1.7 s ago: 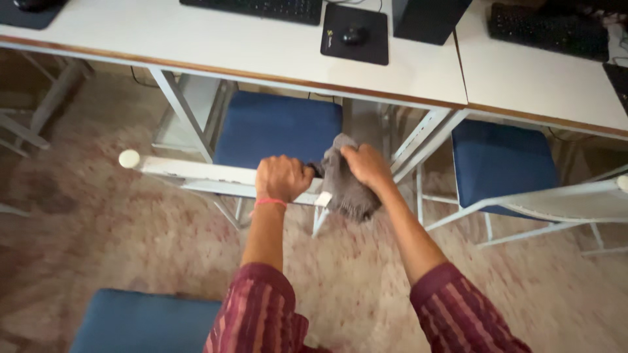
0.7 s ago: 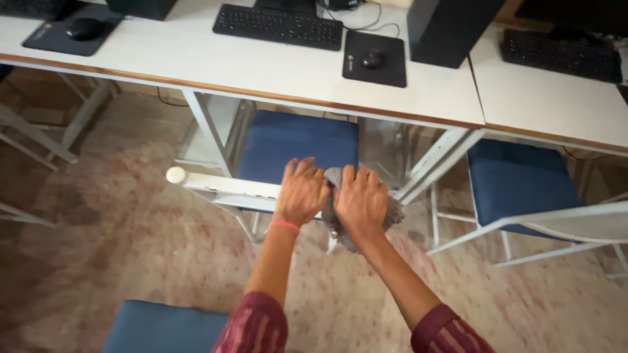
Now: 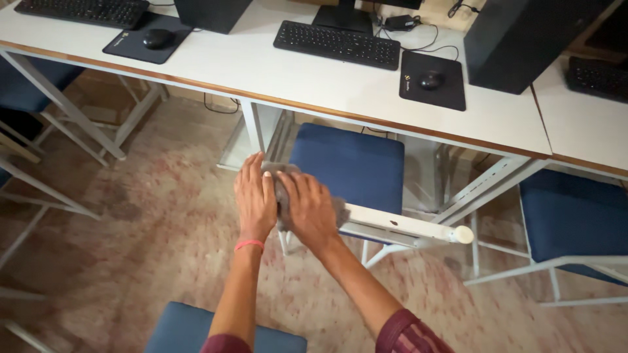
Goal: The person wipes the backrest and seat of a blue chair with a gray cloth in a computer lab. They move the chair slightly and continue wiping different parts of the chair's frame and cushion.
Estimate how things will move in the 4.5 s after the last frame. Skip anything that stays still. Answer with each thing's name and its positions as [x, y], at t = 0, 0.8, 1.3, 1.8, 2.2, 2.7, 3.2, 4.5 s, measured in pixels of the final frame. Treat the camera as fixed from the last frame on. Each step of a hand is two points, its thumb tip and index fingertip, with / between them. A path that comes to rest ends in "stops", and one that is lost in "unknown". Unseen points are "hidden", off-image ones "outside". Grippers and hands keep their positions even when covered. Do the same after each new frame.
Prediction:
gray cloth: [294, 196] [271, 192] [283, 232] [308, 229] [371, 249] [410, 277] [371, 255] [307, 234]
left hand: [265, 174]/[262, 155] [248, 215]/[251, 199] [250, 252]/[256, 247] [284, 237]/[278, 218] [328, 255]/[331, 238] [307, 246]/[306, 222] [312, 243]/[319, 223] [295, 235]/[287, 216]
right hand: [282, 201]/[281, 171] [257, 221]/[243, 208] [279, 269]/[271, 262] [298, 241]/[285, 219] [374, 262]/[363, 237] [404, 290]/[409, 250] [365, 270]/[355, 233] [305, 238]/[290, 218]

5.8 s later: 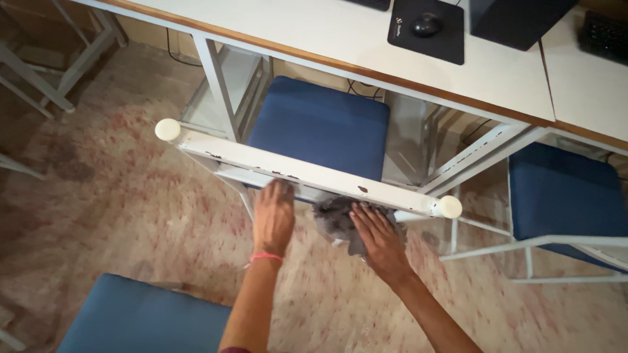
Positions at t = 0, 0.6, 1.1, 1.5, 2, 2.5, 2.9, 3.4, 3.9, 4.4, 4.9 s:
gray cloth: [348, 222] [312, 215] [351, 224] [320, 217] [249, 204] [252, 201] [296, 215] [355, 220] [407, 246] [435, 185] [418, 184]
left hand: [285, 198]/[288, 186] [276, 208]/[283, 193] [261, 211]/[284, 189] [260, 202]/[287, 179] [224, 215]/[220, 181] [246, 219]/[237, 186] [288, 226]/[286, 195] [333, 230]/[343, 203] [364, 215]/[369, 193] [372, 168]/[380, 139] [362, 183]/[367, 159]
right hand: [372, 243]/[353, 212] [308, 222]/[290, 199] [370, 239]/[351, 212] [332, 234]/[310, 206] [259, 212]/[237, 187] [260, 207]/[242, 186] [304, 222]/[289, 196] [360, 226]/[348, 204] [413, 231]/[408, 207] [468, 167]/[466, 137] [391, 160]/[403, 149]

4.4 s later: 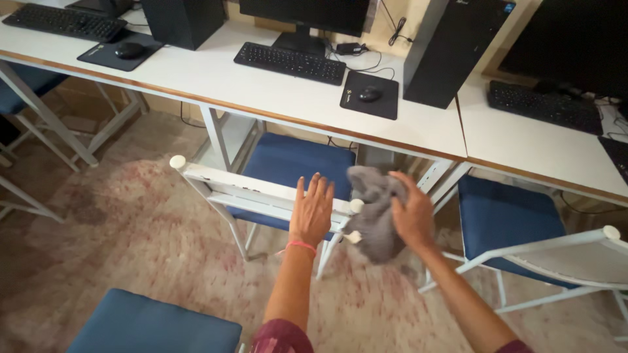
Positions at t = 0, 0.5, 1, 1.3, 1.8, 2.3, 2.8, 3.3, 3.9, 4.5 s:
gray cloth: [375, 216] [360, 215] [357, 209] [332, 205] [255, 204] [248, 206] [286, 222] [225, 201] [206, 221] [245, 215]
left hand: [324, 204]/[330, 181] [322, 219]/[325, 199] [308, 212]/[313, 203] [229, 199]/[237, 183] [195, 183]/[191, 184] [190, 181]/[192, 186] [189, 179]/[191, 185] [188, 179]/[193, 160] [179, 167]/[183, 156] [181, 174]/[184, 164]
right hand: [398, 201]/[394, 177] [337, 196]/[347, 188] [330, 200]/[331, 194] [302, 213]/[297, 188] [214, 212]/[217, 176] [235, 218]/[240, 186] [271, 218]/[285, 197] [203, 207]/[219, 182] [188, 180]/[206, 181] [232, 207]/[244, 189]

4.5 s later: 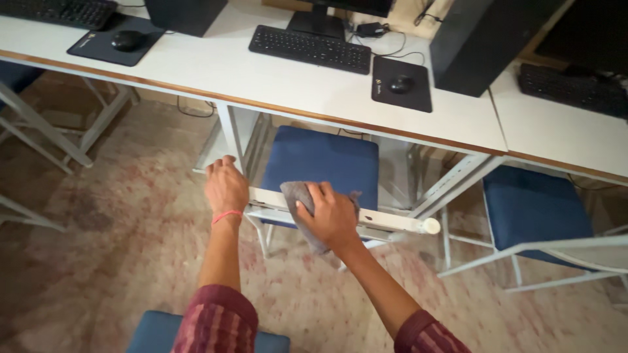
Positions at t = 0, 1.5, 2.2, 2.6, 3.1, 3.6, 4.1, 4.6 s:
gray cloth: [312, 211] [382, 224] [374, 229] [369, 219] [388, 210] [391, 222] [383, 244] [385, 253]
white-framed chair with blue seat: [320, 184] [320, 184] [320, 184] [320, 184] [321, 179] [319, 185] [317, 205] [321, 216]
left hand: [233, 170]/[233, 159] [330, 209]/[323, 209] [314, 197]/[305, 196] [319, 197]/[316, 191] [305, 193]/[308, 192] [299, 212]/[304, 207] [286, 231]/[294, 227] [284, 248]/[295, 234]
right hand: [299, 204]/[307, 185] [362, 218]/[357, 219] [344, 231]/[333, 199] [342, 225]/[333, 193] [352, 206]/[345, 192] [351, 226]/[343, 206] [341, 247]/[333, 232] [341, 256]/[334, 243]

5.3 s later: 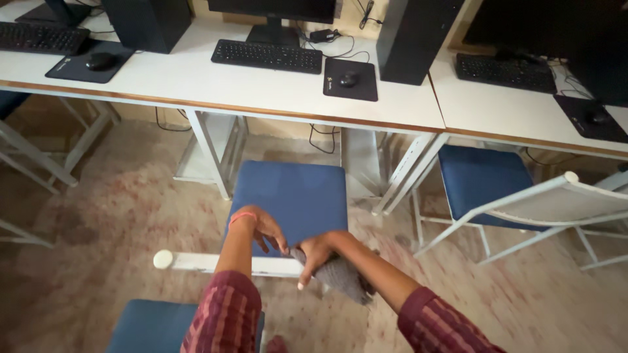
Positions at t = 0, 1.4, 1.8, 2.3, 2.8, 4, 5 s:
gray cloth: [339, 275] [251, 278] [260, 292] [281, 285] [252, 285] [268, 297] [284, 283]
left hand: [285, 252]/[286, 250] [233, 256]/[236, 255] [233, 262]/[233, 262] [243, 266]/[246, 269] [244, 262]/[247, 263] [239, 274]/[239, 277] [271, 262]/[269, 261]
right hand: [304, 288]/[296, 260] [231, 277]/[225, 270] [214, 282]/[214, 276] [254, 284]/[254, 279] [213, 296]/[207, 286] [245, 286]/[245, 285] [273, 287]/[269, 281]

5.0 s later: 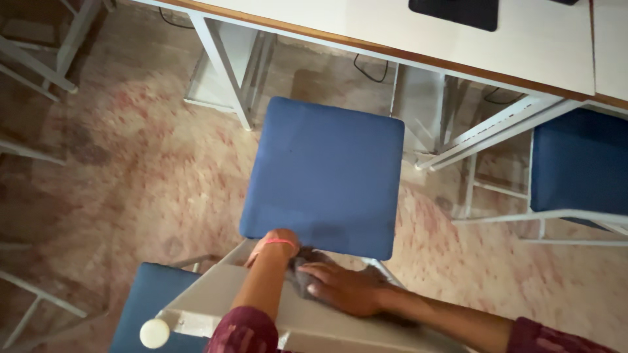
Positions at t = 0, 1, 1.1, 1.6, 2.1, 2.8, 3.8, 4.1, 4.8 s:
gray cloth: [324, 277] [381, 272] [384, 268] [406, 287] [384, 277] [416, 298] [349, 270] [260, 259] [229, 257]
left hand: [298, 224]/[294, 219] [317, 242]/[310, 237] [319, 242]/[311, 237] [320, 242]/[312, 237] [314, 238]/[304, 233] [309, 238]/[303, 233] [213, 218]/[210, 214] [207, 221]/[199, 221] [189, 228]/[185, 224]
right hand: [312, 287]/[303, 267] [356, 263]/[344, 247] [358, 258]/[350, 244] [396, 282]/[372, 263] [357, 268]/[339, 251] [388, 289]/[360, 266] [322, 263]/[311, 245] [246, 254]/[230, 245] [207, 249]/[197, 240]

